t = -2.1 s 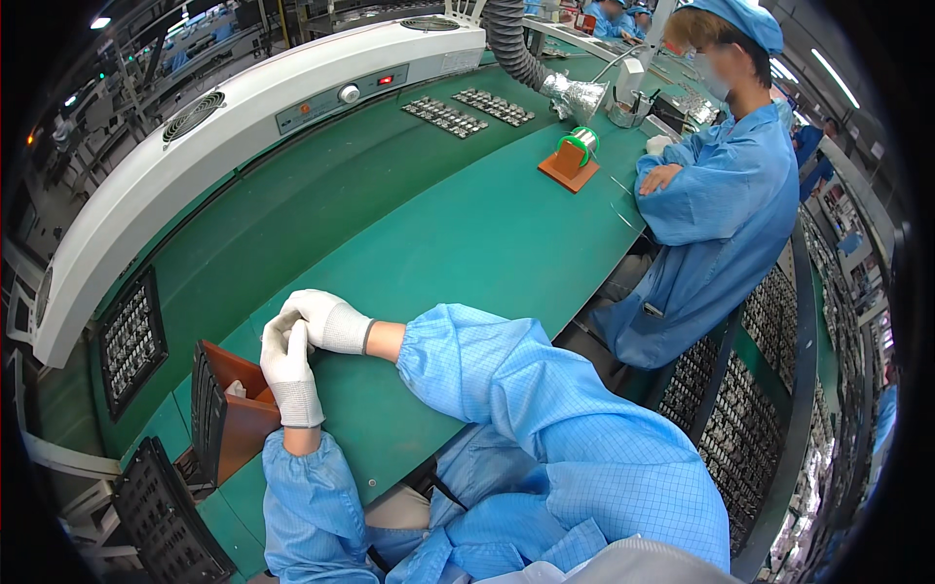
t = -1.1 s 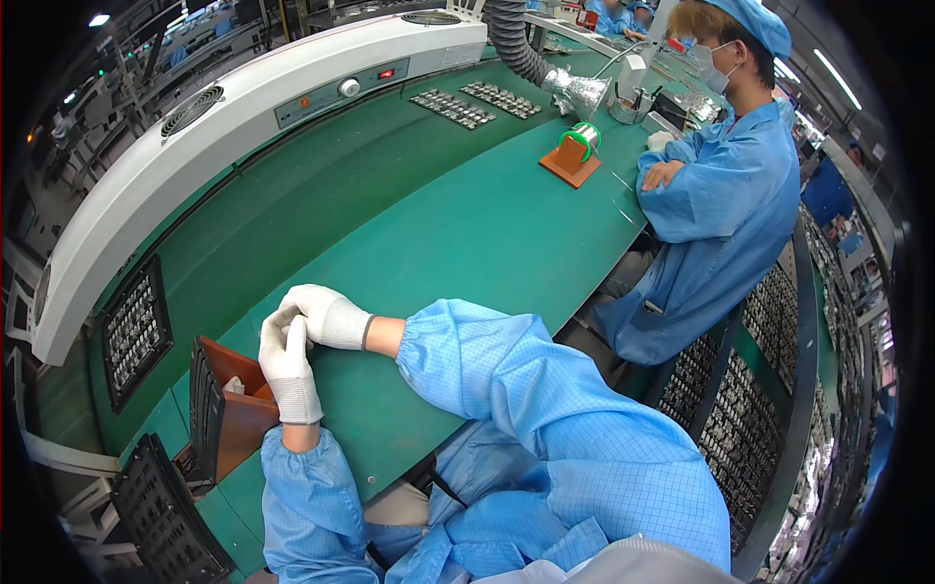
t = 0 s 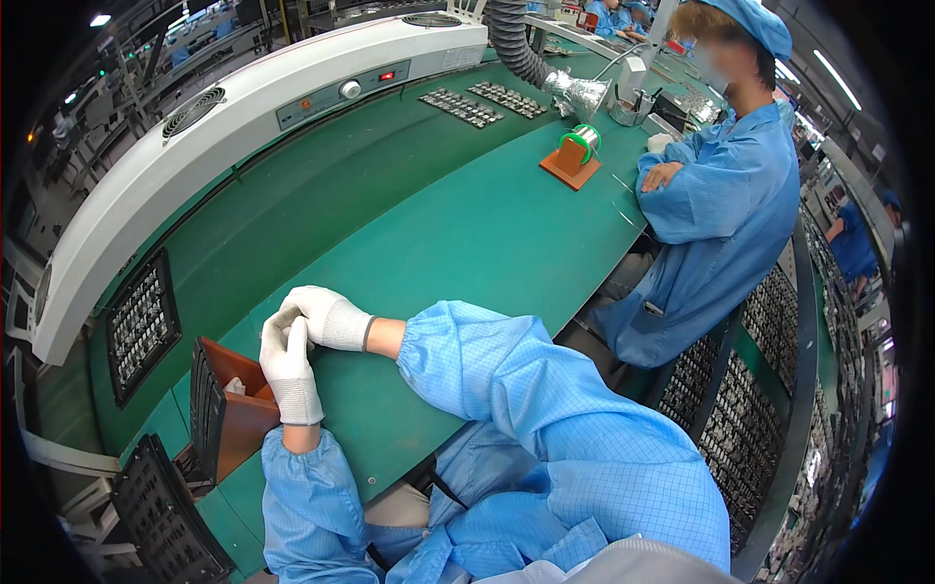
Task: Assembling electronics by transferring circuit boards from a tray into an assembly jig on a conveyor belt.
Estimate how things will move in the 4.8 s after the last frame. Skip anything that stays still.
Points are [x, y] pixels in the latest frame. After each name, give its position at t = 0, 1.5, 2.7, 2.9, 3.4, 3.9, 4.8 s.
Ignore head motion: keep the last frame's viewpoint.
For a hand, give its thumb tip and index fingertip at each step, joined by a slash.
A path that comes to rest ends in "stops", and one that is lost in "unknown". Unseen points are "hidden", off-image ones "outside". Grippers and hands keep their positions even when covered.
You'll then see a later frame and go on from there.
black carrier tray: [143, 324] [143, 324] [151, 306] [155, 306] [156, 300] [146, 414] [159, 550]
circuit board panel: [142, 323] [142, 323] [150, 303] [154, 304] [154, 297] [134, 406] [152, 546]
left hand: [296, 318]/[295, 308] [299, 322]/[299, 310] [118, 385]/[117, 389] [121, 378]/[121, 382] [131, 331]/[137, 339] [103, 450]/[112, 465] outside

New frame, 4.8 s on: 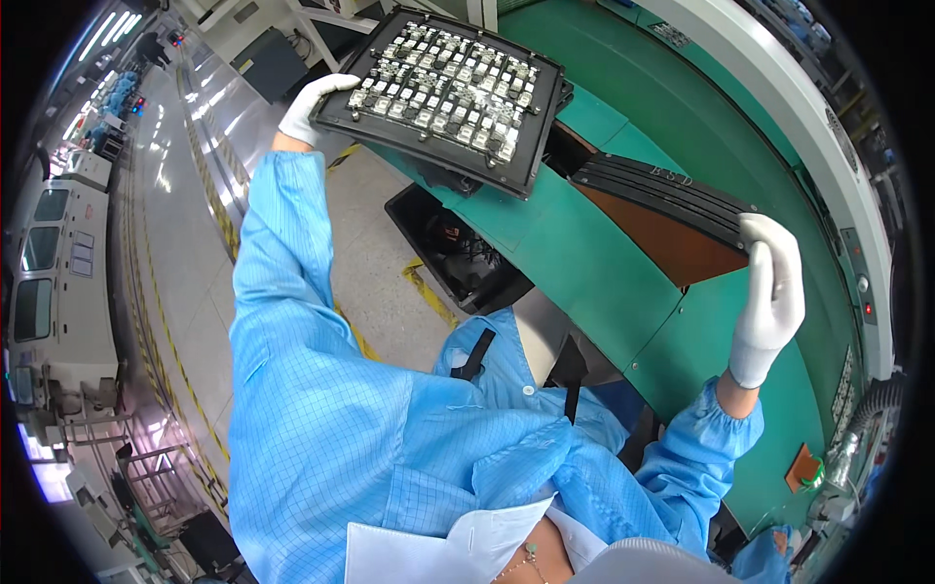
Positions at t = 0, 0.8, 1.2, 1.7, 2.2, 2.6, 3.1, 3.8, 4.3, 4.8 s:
black carrier tray: [443, 96] [461, 95] stops
circuit board panel: [446, 88] [460, 87] [459, 88] [467, 89] stops
left hand: [348, 78]/[359, 80] [369, 76]/[369, 72] [375, 71]/[374, 66] [394, 126]/[403, 102] [394, 132]/[408, 112] [351, 87]/[350, 74] [374, 82]/[366, 61] [409, 55]/[393, 50] [409, 37]/[418, 23] [453, 27]/[465, 21]
right hand: [760, 247]/[749, 226] [501, 164]/[530, 134] [492, 170]/[517, 134] [445, 163]/[456, 127] [446, 158]/[449, 131] [514, 120]/[523, 100] [516, 120]/[529, 98] [513, 134]/[524, 110] [490, 172]/[506, 174] [491, 178]/[510, 182]

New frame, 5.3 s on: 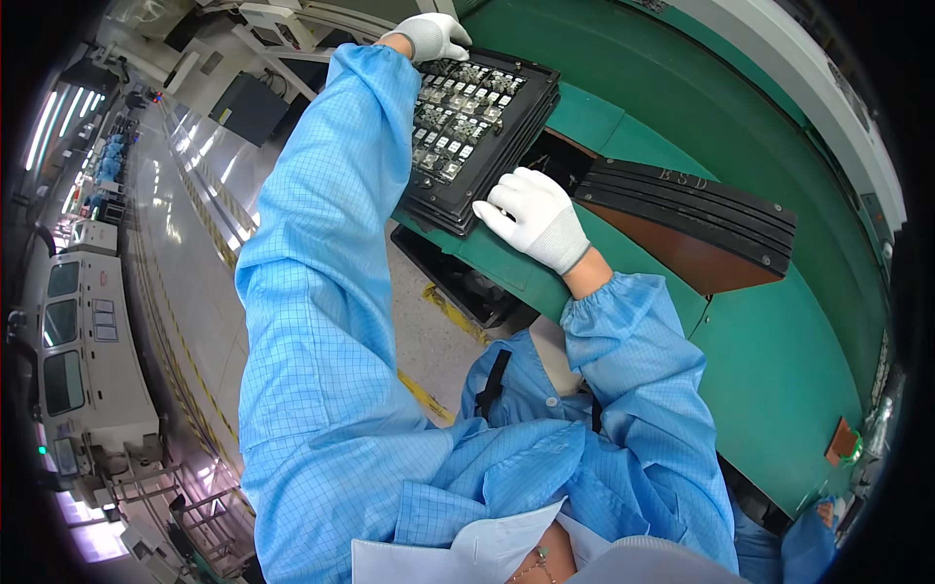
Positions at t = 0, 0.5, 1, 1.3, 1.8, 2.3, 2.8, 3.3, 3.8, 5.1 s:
circuit board panel: [456, 117] [456, 117] [456, 117] [456, 117] [456, 117] [449, 109] [444, 93] [405, 57] [678, 117] [678, 122]
left hand: [461, 55]/[464, 37] [504, 66]/[518, 52] [526, 67]/[517, 55] [505, 68]/[506, 56] [431, 150]/[430, 136] [431, 164]/[428, 150] [422, 142]/[418, 128] [310, 96]/[315, 84] [542, 243]/[546, 234] [586, 293]/[582, 288]
right hand: [482, 210]/[502, 211] [480, 208]/[502, 210] [478, 208]/[501, 210] [478, 207]/[502, 209] [483, 203]/[500, 204] [484, 200]/[499, 201] [461, 139]/[445, 109] [463, 59]/[479, 39] [778, 44]/[759, 25] [753, 56]/[776, 89]

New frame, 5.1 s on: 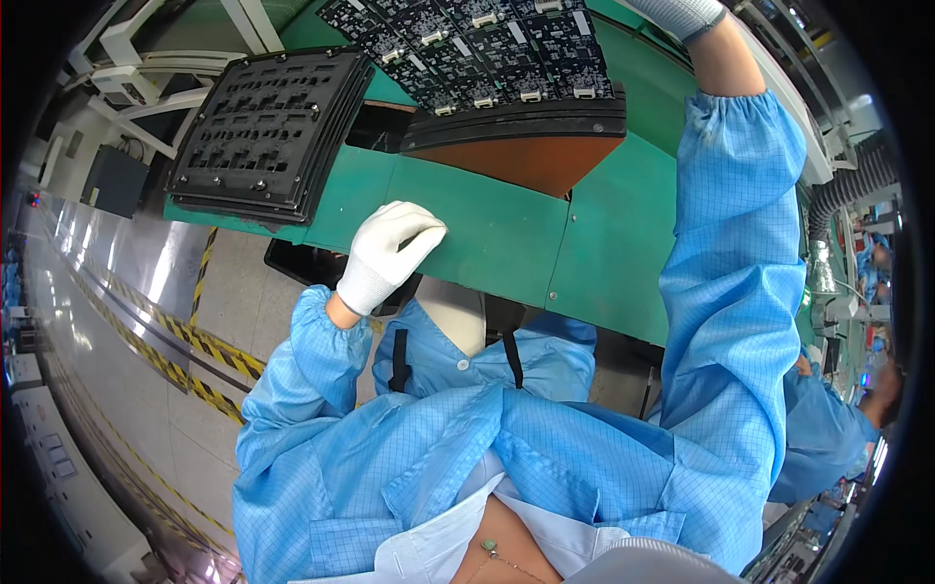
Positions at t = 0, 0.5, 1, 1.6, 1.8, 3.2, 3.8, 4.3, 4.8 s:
circuit board panel: [482, 47] [520, 50] [481, 18] [482, 7] [449, 8] [482, 51] [479, 52] [481, 50] [497, 61]
left hand: [437, 234]/[434, 231] [436, 233]/[433, 231] [410, 140]/[386, 94] [438, 56]/[447, 0] [393, 70]/[430, 12] [482, 229]/[480, 202] [483, 228]/[481, 205] [482, 225]/[480, 204] [476, 229]/[473, 209]
right hand: outside outside/[591, 8] outside [560, 15]/outside outside outside outside outside outside

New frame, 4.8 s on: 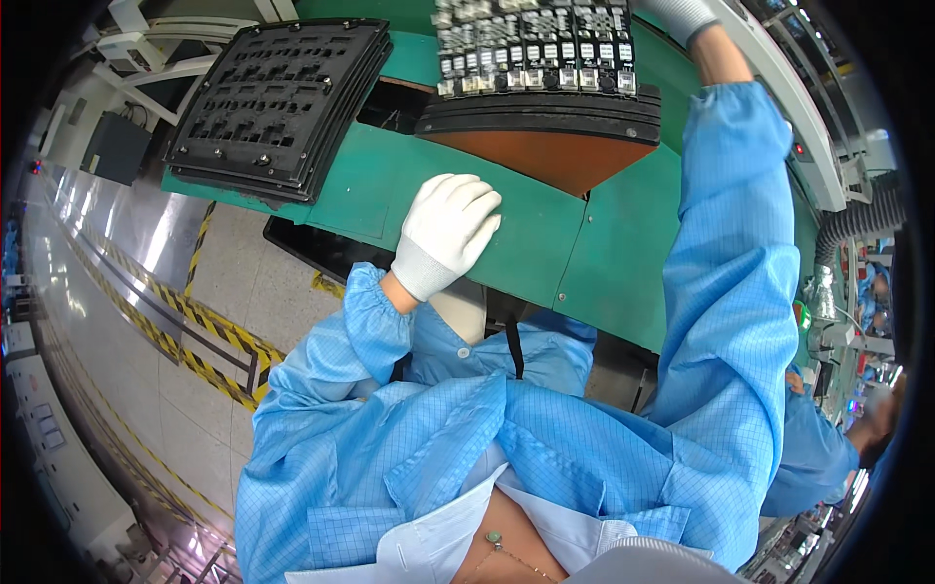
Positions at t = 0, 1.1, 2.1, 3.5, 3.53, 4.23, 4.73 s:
circuit board panel: [535, 44] [758, 207] [768, 230] [717, 178] [704, 165] [654, 75] [654, 75]
circuit board half panel: hidden hidden [772, 237] [743, 144] stops
left hand: [495, 219]/[494, 198] [748, 160]/[738, 145] [771, 206]/[758, 194] [715, 257]/[734, 224] [714, 257]/[732, 221] [681, 212]/[694, 189] [647, 181]/[655, 151]
right hand: outside [771, 298]/[767, 288] [788, 234]/[793, 241] [735, 198]/[715, 189] [730, 186]/[713, 179] [675, 122]/[663, 119] [655, 159]/[643, 154]

